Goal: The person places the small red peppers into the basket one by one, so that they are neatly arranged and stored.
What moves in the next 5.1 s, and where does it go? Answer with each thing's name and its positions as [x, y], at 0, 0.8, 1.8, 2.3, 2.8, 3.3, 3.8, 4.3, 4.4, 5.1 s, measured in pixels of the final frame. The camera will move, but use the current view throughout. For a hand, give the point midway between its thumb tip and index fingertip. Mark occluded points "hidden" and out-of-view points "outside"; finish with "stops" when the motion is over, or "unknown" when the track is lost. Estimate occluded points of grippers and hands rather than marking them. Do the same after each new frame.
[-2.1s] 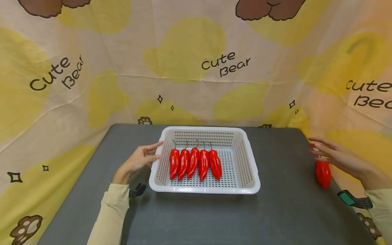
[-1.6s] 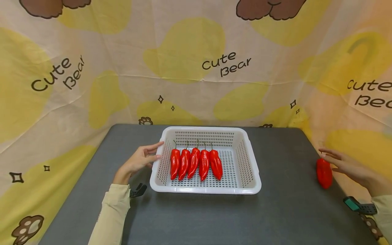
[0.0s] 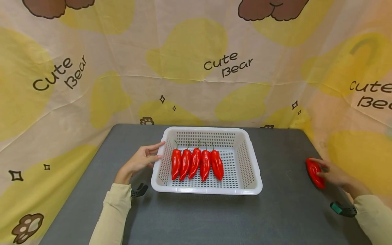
small red pepper: [315, 173] [310, 172] [292, 160] [282, 156] [273, 154] [265, 152] [257, 153] [250, 153] [247, 153] [239, 154]
right hand: [312, 167] [305, 167] [288, 155] [278, 151] [269, 148] [261, 147] [252, 148] [244, 148] [243, 149] [235, 150]

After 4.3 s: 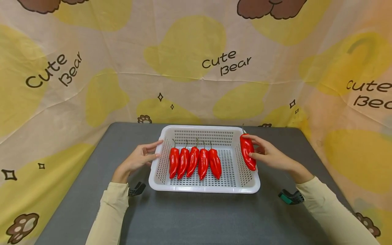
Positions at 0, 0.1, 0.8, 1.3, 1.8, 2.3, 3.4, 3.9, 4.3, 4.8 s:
small red pepper: [248, 152] [246, 152] [238, 153] [234, 154] [231, 155] [229, 155] [225, 158] [223, 161] stops
right hand: [243, 147] [241, 148] [233, 149] [229, 150] [226, 150] [223, 151] [218, 153] [216, 155] [218, 157] [216, 159]

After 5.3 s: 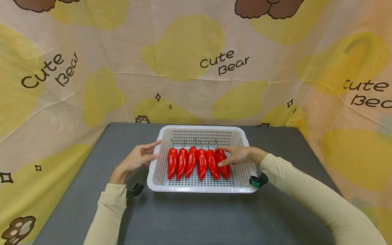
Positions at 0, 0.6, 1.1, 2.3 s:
right hand: [215, 157] [218, 145] [226, 134] [240, 129]

